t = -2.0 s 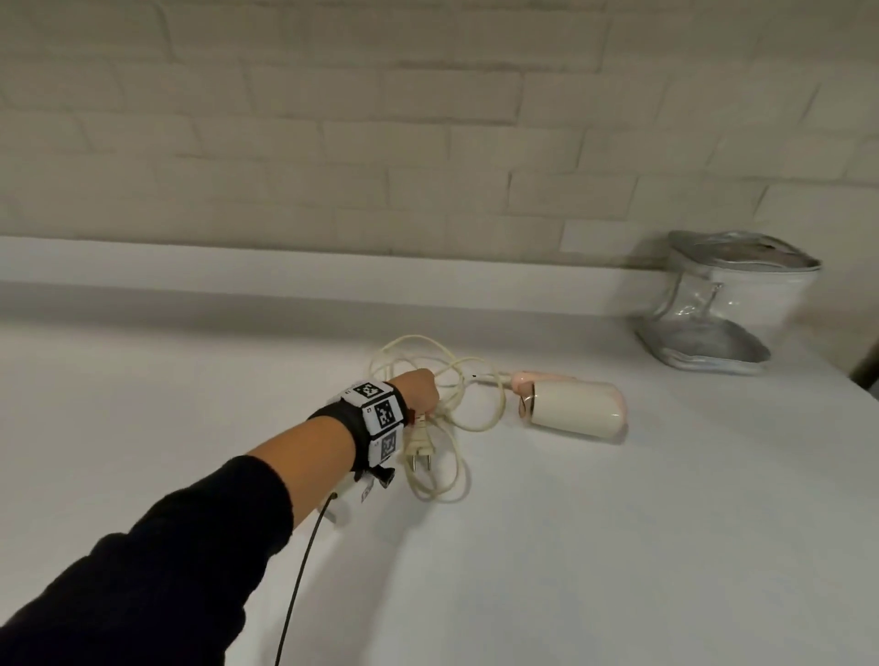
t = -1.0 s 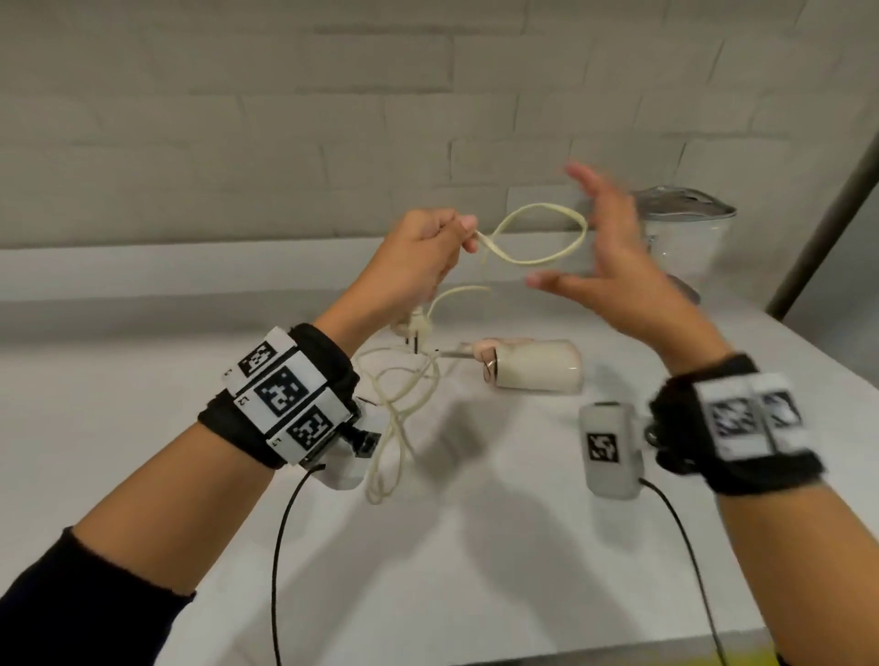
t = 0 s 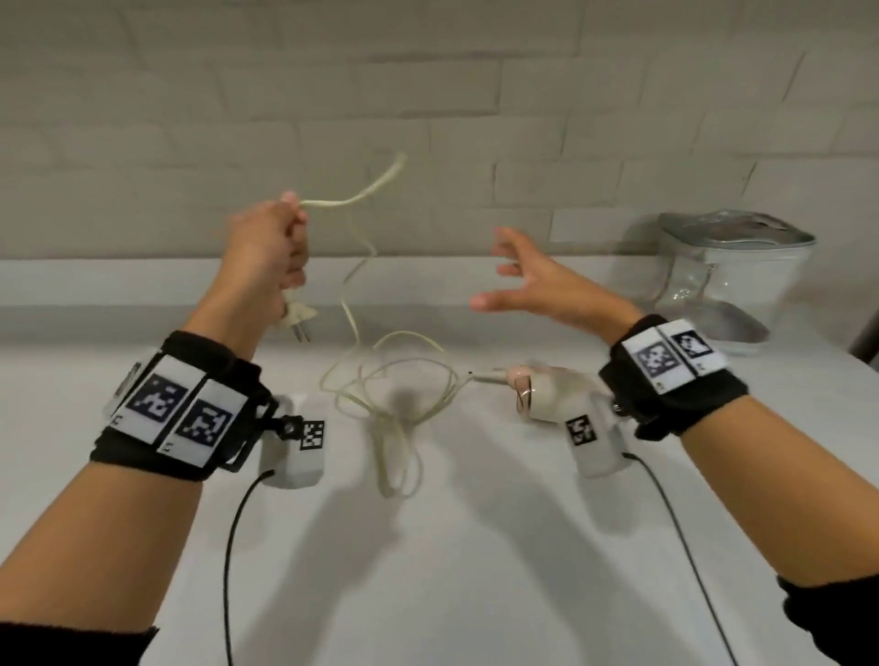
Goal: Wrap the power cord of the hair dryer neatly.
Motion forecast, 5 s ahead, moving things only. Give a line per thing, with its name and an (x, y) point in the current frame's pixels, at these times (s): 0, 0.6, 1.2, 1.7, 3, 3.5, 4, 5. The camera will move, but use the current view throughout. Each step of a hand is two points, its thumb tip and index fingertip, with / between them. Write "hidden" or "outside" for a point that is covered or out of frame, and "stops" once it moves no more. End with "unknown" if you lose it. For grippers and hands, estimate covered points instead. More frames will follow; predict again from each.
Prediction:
cream power cord with plug: (368, 323) (399, 272) (431, 362) (409, 331) (439, 362) (433, 365) (420, 402) (377, 323)
left hand: (292, 198)/(301, 215) (233, 220)/(240, 233) (459, 254)/(466, 285) (354, 272)/(344, 302) (447, 301)/(422, 352) (435, 276)/(442, 301) (459, 356)/(405, 362) (348, 315)/(334, 359)
right hand: (470, 300)/(488, 235) (516, 320)/(538, 342) (441, 331)/(468, 348) (457, 330)/(506, 339) (451, 399)/(498, 410) (488, 362)/(488, 380) (464, 337)/(485, 357) (595, 291)/(643, 312)

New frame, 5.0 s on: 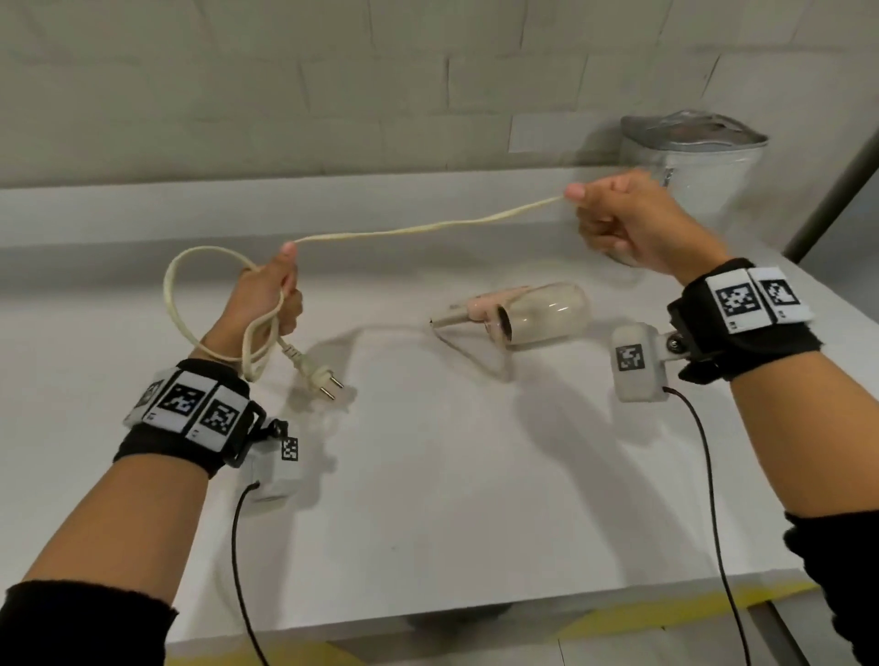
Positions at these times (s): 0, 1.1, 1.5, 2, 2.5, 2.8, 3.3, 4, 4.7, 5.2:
cream power cord with plug: (330, 240) (427, 309) (342, 275) (313, 290) (447, 316) (422, 297) (435, 290) (450, 286) (444, 358) (439, 344)
white and pink hair dryer: (533, 313) (541, 321) (545, 335) (572, 315) (574, 336) (561, 327) stops
left hand: (295, 237)/(285, 286) (473, 256)/(460, 286) (352, 221)/(350, 259) (295, 253)/(297, 282) (468, 346)/(451, 261) (391, 273)/(390, 203) (434, 266)/(401, 271) (396, 211)/(408, 235) (437, 237)/(423, 185) (420, 267)/(427, 286)
right hand: (563, 191)/(611, 213) (455, 244)/(474, 268) (516, 219)/(553, 243) (577, 222)/(599, 244) (534, 277)/(543, 291) (534, 263)/(519, 239) (520, 214)/(491, 181) (493, 210)/(497, 252) (449, 322)/(432, 320) (428, 287)/(422, 289)

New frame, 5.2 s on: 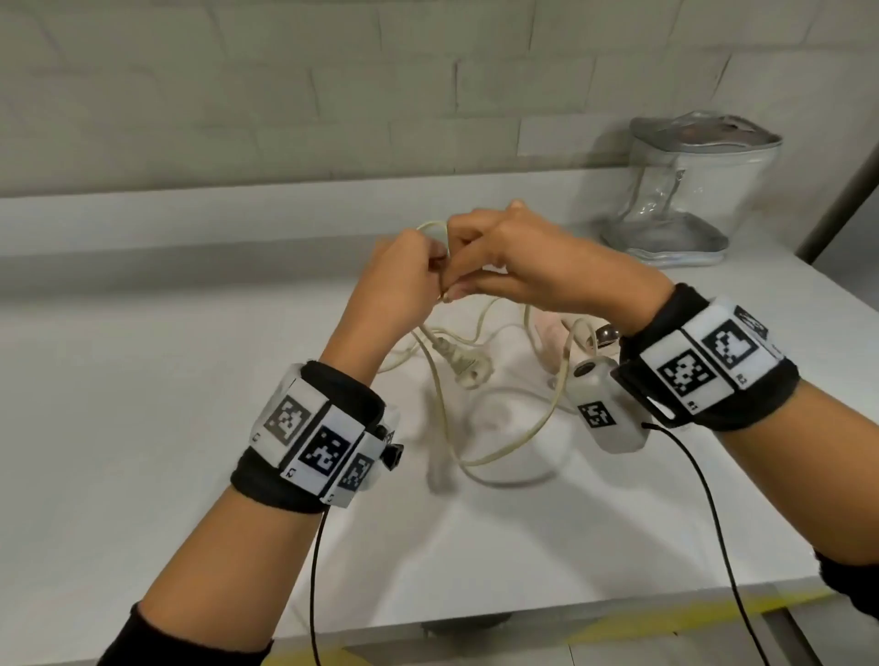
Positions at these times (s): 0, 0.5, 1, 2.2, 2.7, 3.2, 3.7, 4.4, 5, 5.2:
cream power cord with plug: (453, 350) (449, 337) (427, 319) (418, 283) (414, 271) (474, 299) (459, 270) (429, 277) (407, 297) (418, 287)
left hand: (433, 272)/(440, 291) (434, 230)/(477, 247) (366, 170)/(421, 135) (409, 236)/(465, 230) (417, 180)/(426, 139) (485, 194)/(496, 196) (477, 205)/(548, 227) (429, 187)/(474, 168) (404, 210)/(393, 199) (433, 220)/(438, 224)
right hand: (443, 293)/(437, 295) (443, 214)/(436, 206) (468, 227)/(446, 231) (502, 202)/(494, 222) (491, 243)/(471, 249) (488, 273)/(498, 280) (492, 172)/(491, 186) (473, 217)/(485, 252) (466, 289)/(428, 285) (456, 235)/(442, 235)

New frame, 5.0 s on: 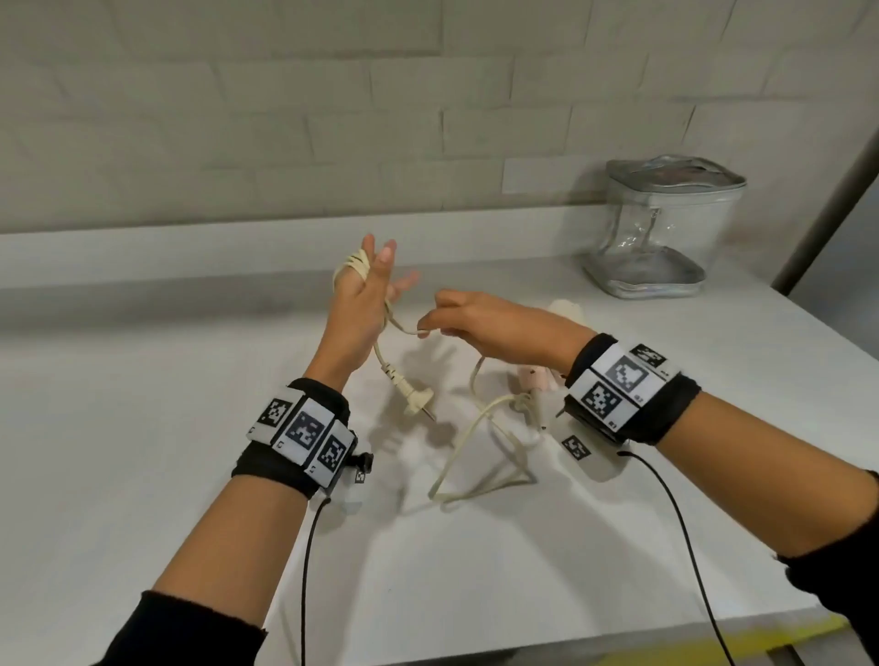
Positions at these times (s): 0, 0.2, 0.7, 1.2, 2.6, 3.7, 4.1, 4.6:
cream power cord with plug: (391, 330) (402, 321) (399, 300) (383, 285) (446, 315) (457, 328) (423, 306) (407, 309)
white and pink hair dryer: (552, 354) (552, 354) (552, 354) (552, 354) (552, 354) (579, 310) (556, 314) (538, 331)
left hand: (388, 248)/(379, 237) (415, 258)/(422, 261) (420, 247)/(477, 235) (376, 208)/(367, 176) (452, 233)/(487, 228) (485, 277)/(529, 305) (386, 236)/(475, 252) (385, 234)/(429, 241)
right hand: (448, 322)/(412, 318) (436, 273)/(423, 273) (467, 233)/(477, 249) (488, 316)/(485, 323) (475, 358)/(452, 353) (484, 267)/(497, 283) (470, 315)/(483, 348) (440, 346)/(452, 365)

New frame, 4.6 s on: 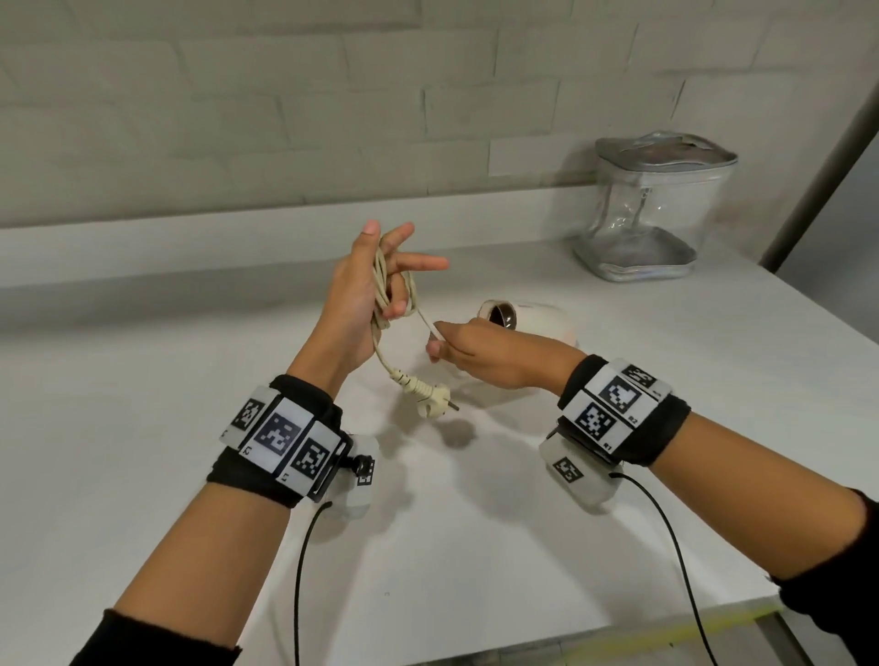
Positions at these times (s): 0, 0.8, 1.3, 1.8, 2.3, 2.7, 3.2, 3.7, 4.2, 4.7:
cream power cord with plug: (393, 302) (408, 303) (428, 284) (421, 302) (420, 319) (431, 317) (418, 322) (423, 318) (433, 330) (445, 324)
white and pink hair dryer: (533, 325) (550, 380) stops
left hand: (367, 224)/(414, 229) (379, 253)/(435, 274) (392, 231)/(388, 302) (416, 266)/(416, 300) (403, 277)/(395, 307) (404, 281)/(408, 307) (382, 265)/(404, 309) (448, 301)/(432, 301) (471, 360)/(460, 321) (479, 364)/(443, 318)
right hand: (429, 340)/(443, 359) (414, 419)/(414, 384) (449, 278)/(457, 275) (425, 298)/(445, 287) (442, 297)/(457, 295) (449, 308)/(464, 287) (423, 330)/(456, 344) (437, 328)/(445, 332) (437, 337)/(428, 337) (456, 341)/(439, 345)

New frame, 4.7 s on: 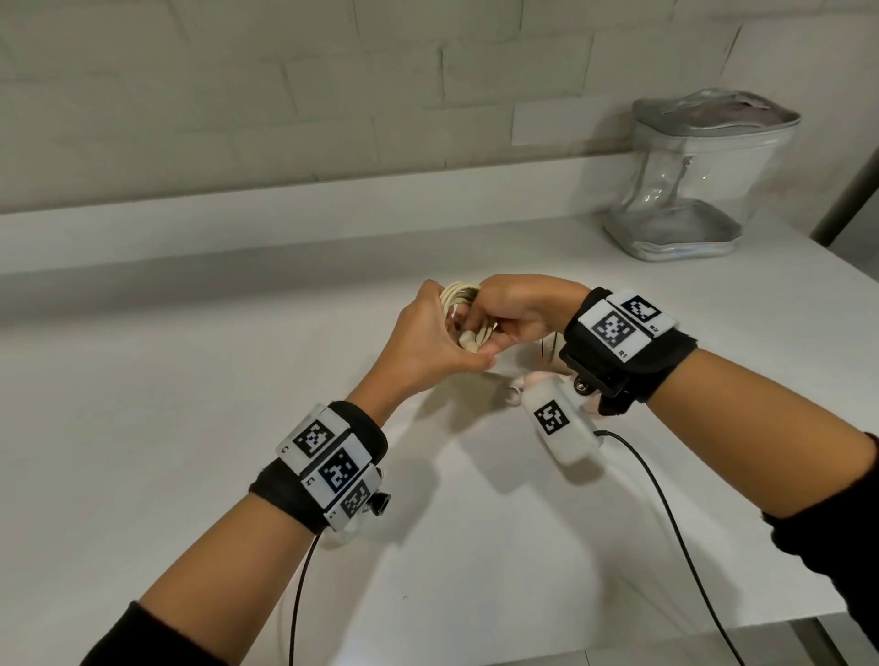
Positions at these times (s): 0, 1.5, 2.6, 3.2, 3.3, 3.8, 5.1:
cream power cord with plug: (464, 313) (437, 340) (428, 316) (431, 316) (429, 314) (432, 315) (431, 299)
left hand: (501, 358)/(462, 306) (433, 302)/(421, 325) (414, 283)/(411, 302) (431, 260)/(441, 295) (429, 261)/(439, 289) (466, 335)/(448, 299) (429, 294)/(421, 293)
right hand: (476, 331)/(458, 335) (473, 296)/(481, 313) (469, 301)/(466, 276) (448, 325)/(422, 295) (445, 323)/(425, 291) (445, 321)/(447, 318) (438, 311)/(417, 291)

